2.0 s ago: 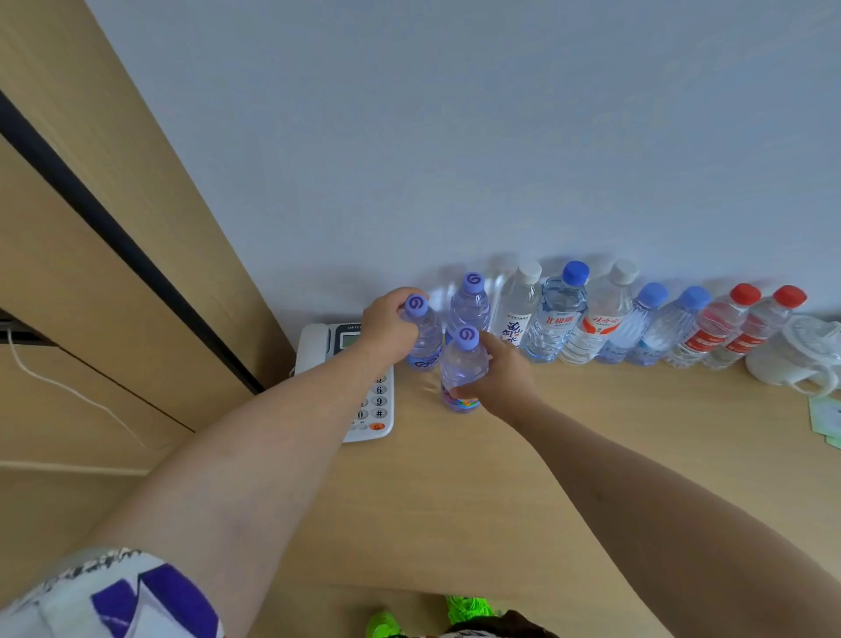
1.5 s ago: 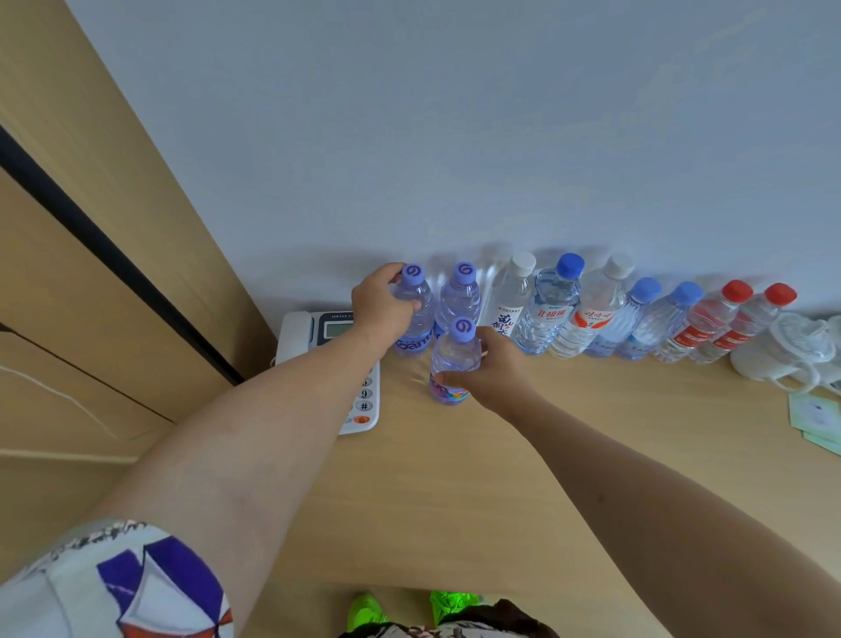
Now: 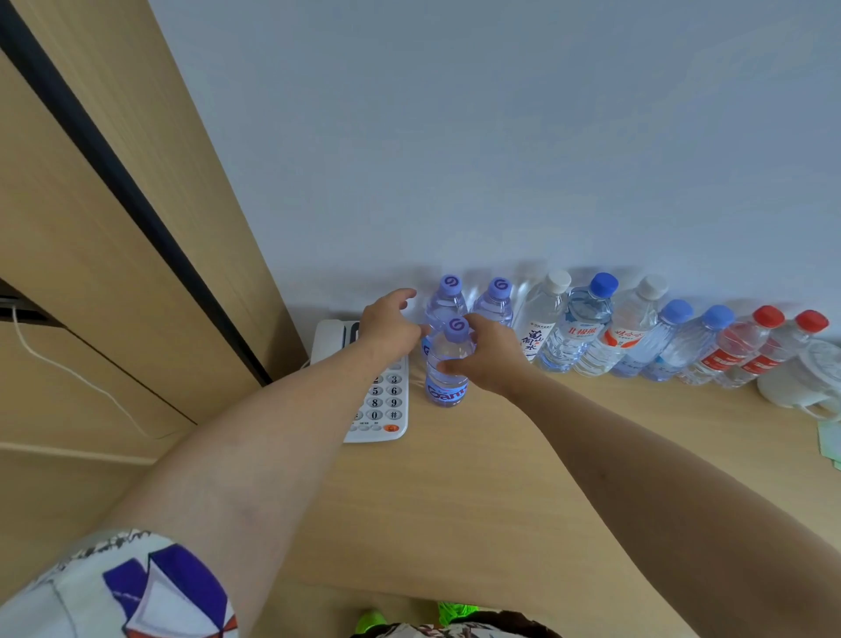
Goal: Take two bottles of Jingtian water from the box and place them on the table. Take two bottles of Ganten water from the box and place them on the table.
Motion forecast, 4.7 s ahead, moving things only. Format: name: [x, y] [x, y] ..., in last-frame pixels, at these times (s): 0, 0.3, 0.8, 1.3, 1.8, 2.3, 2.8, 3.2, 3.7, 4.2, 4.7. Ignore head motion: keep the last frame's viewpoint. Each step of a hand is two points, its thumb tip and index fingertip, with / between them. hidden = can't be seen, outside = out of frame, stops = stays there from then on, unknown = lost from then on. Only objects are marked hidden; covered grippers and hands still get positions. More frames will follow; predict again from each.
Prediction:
purple-capped Ganten water bottle: [449, 363] [440, 360] [440, 363] [453, 392] [453, 392] hidden hidden hidden hidden hidden hidden
left hand: [430, 326]/[412, 289] [421, 323]/[403, 287] [415, 303]/[403, 270] [522, 357]/[520, 302] outside outside unknown
right hand: [442, 364]/[452, 335] [434, 360]/[442, 330] [440, 360]/[462, 311] [534, 417]/[587, 352] outside unknown

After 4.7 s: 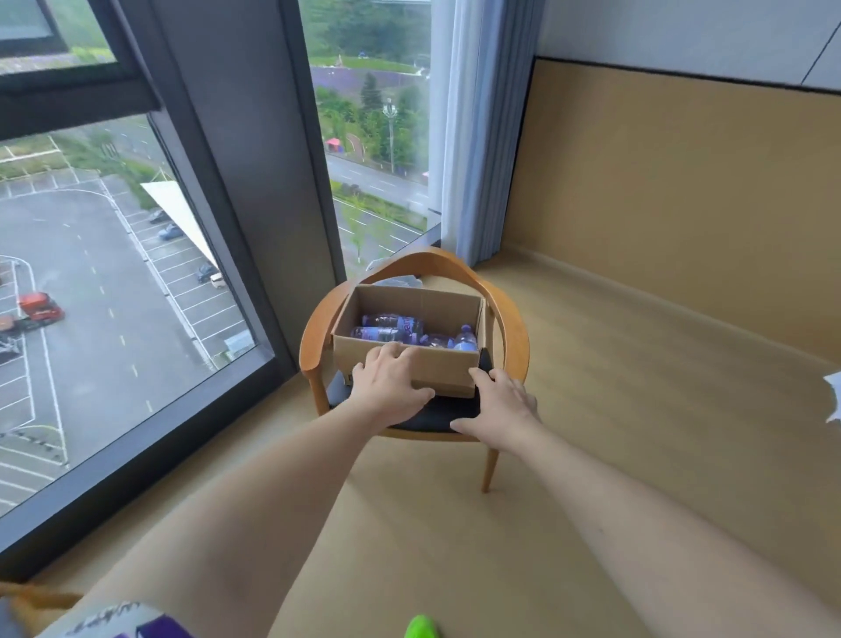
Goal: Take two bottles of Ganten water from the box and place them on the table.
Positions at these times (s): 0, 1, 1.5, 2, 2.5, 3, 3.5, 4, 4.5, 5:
purple-capped Ganten water bottle: [381, 335] [381, 335] [382, 335] [381, 337] [387, 321] [320, 265] [138, 416] hidden hidden hidden
purple-capped Ganten water bottle: [465, 342] [465, 342] [461, 345] [457, 352] [425, 324] [356, 260] [214, 339] outside hidden hidden
left hand: [432, 388]/[418, 347] [419, 314]/[409, 303] [398, 351]/[400, 334] [391, 352]/[399, 335] [389, 331]/[391, 319] [338, 263]/[320, 256] [168, 381]/[119, 384] unknown
right hand: [450, 417]/[473, 368] [440, 330]/[465, 325] [440, 346]/[472, 341] [441, 349]/[467, 342] [412, 327]/[426, 318] [342, 270]/[349, 255] [197, 367]/[188, 333] outside unknown

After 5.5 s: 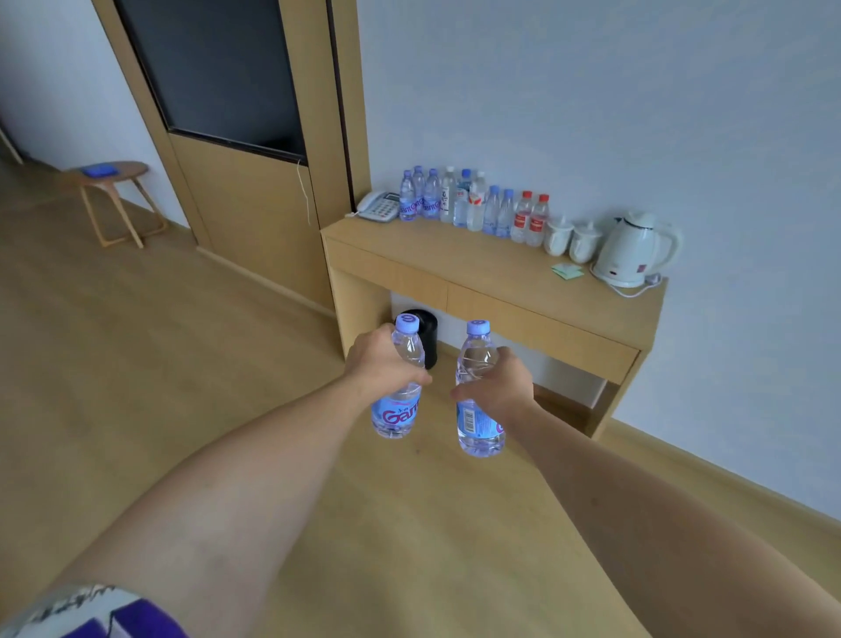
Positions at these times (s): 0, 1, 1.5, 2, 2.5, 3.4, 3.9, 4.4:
purple-capped Ganten water bottle: [399, 378] [385, 213] [394, 196] [413, 196] [417, 184] [415, 184] [409, 176] [409, 176]
purple-capped Ganten water bottle: [478, 388] [422, 222] [420, 208] [434, 205] [436, 197] [431, 190] stops
left hand: [433, 377]/[410, 348] [403, 216]/[392, 207] [409, 204]/[407, 199] [423, 206]/[426, 199] [426, 190]/[426, 182] [418, 187]/[424, 182] [428, 176]/[436, 167] [457, 198]/[473, 183]
right hand: [450, 393]/[479, 366] [406, 225]/[425, 217] [409, 211]/[431, 208] [424, 208]/[444, 205] [429, 197]/[445, 197] [429, 181]/[444, 191] [431, 184]/[451, 182] [454, 207]/[485, 195]

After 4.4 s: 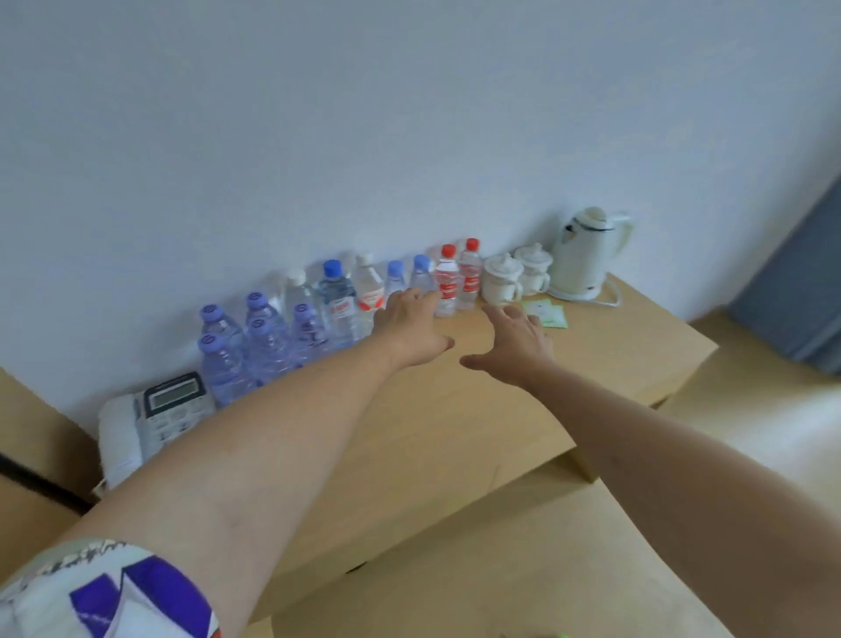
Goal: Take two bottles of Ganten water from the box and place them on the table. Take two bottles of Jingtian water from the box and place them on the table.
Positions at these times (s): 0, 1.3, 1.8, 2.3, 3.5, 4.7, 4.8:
left hand: [454, 341]/[436, 293] outside outside unknown
right hand: [460, 359]/[485, 303] outside outside unknown

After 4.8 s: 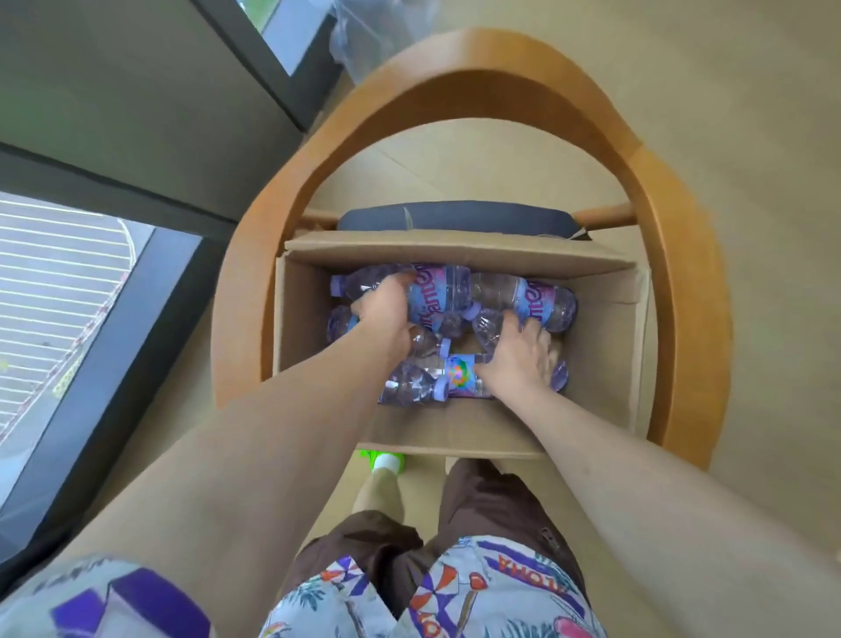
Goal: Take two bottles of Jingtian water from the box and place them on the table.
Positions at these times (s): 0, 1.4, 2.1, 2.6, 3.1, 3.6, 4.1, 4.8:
purple-capped Ganten water bottle: [405, 287] [281, 481] outside outside outside outside outside outside
purple-capped Ganten water bottle: [518, 351] [403, 416] outside outside outside outside outside outside
left hand: [404, 273]/[392, 291] [316, 461]/[261, 418] outside outside outside outside outside outside
right hand: [479, 365]/[509, 316] [385, 404]/[413, 355] outside outside outside outside outside outside

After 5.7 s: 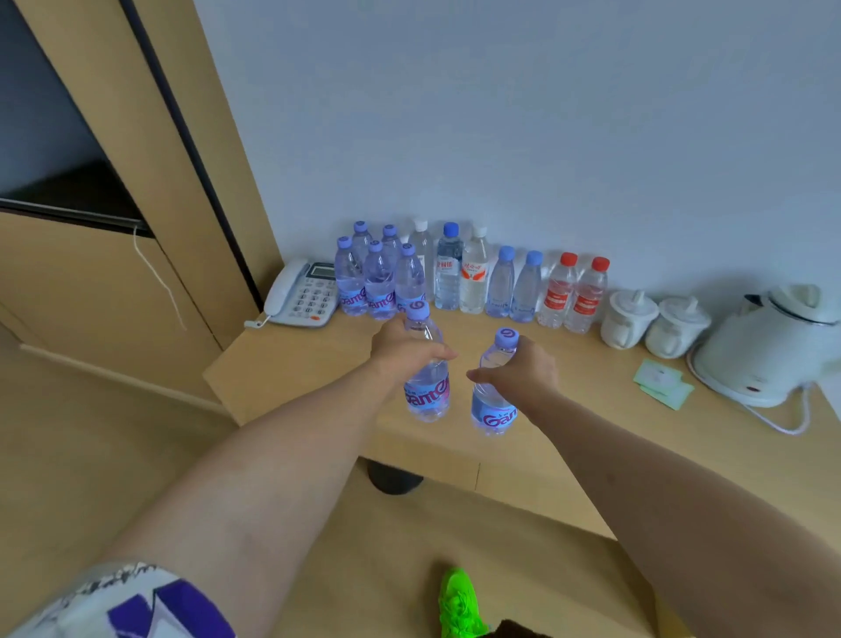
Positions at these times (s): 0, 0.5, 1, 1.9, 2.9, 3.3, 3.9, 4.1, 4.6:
purple-capped Ganten water bottle: [424, 362] [443, 320] [448, 303] [439, 294] [444, 273] [444, 273] hidden hidden hidden
purple-capped Ganten water bottle: [497, 383] [489, 319] [486, 303] [469, 295] [477, 276] [477, 276] hidden hidden hidden
left hand: [457, 352]/[430, 332] [472, 299]/[452, 297] [466, 287]/[456, 278] [438, 264]/[440, 263] [554, 288]/[565, 276] [714, 420]/[759, 391] unknown
right hand: [466, 370]/[498, 353] [462, 299]/[494, 301] [460, 286]/[488, 283] [460, 266]/[473, 282] [555, 319]/[608, 295] [699, 448]/[805, 450] unknown

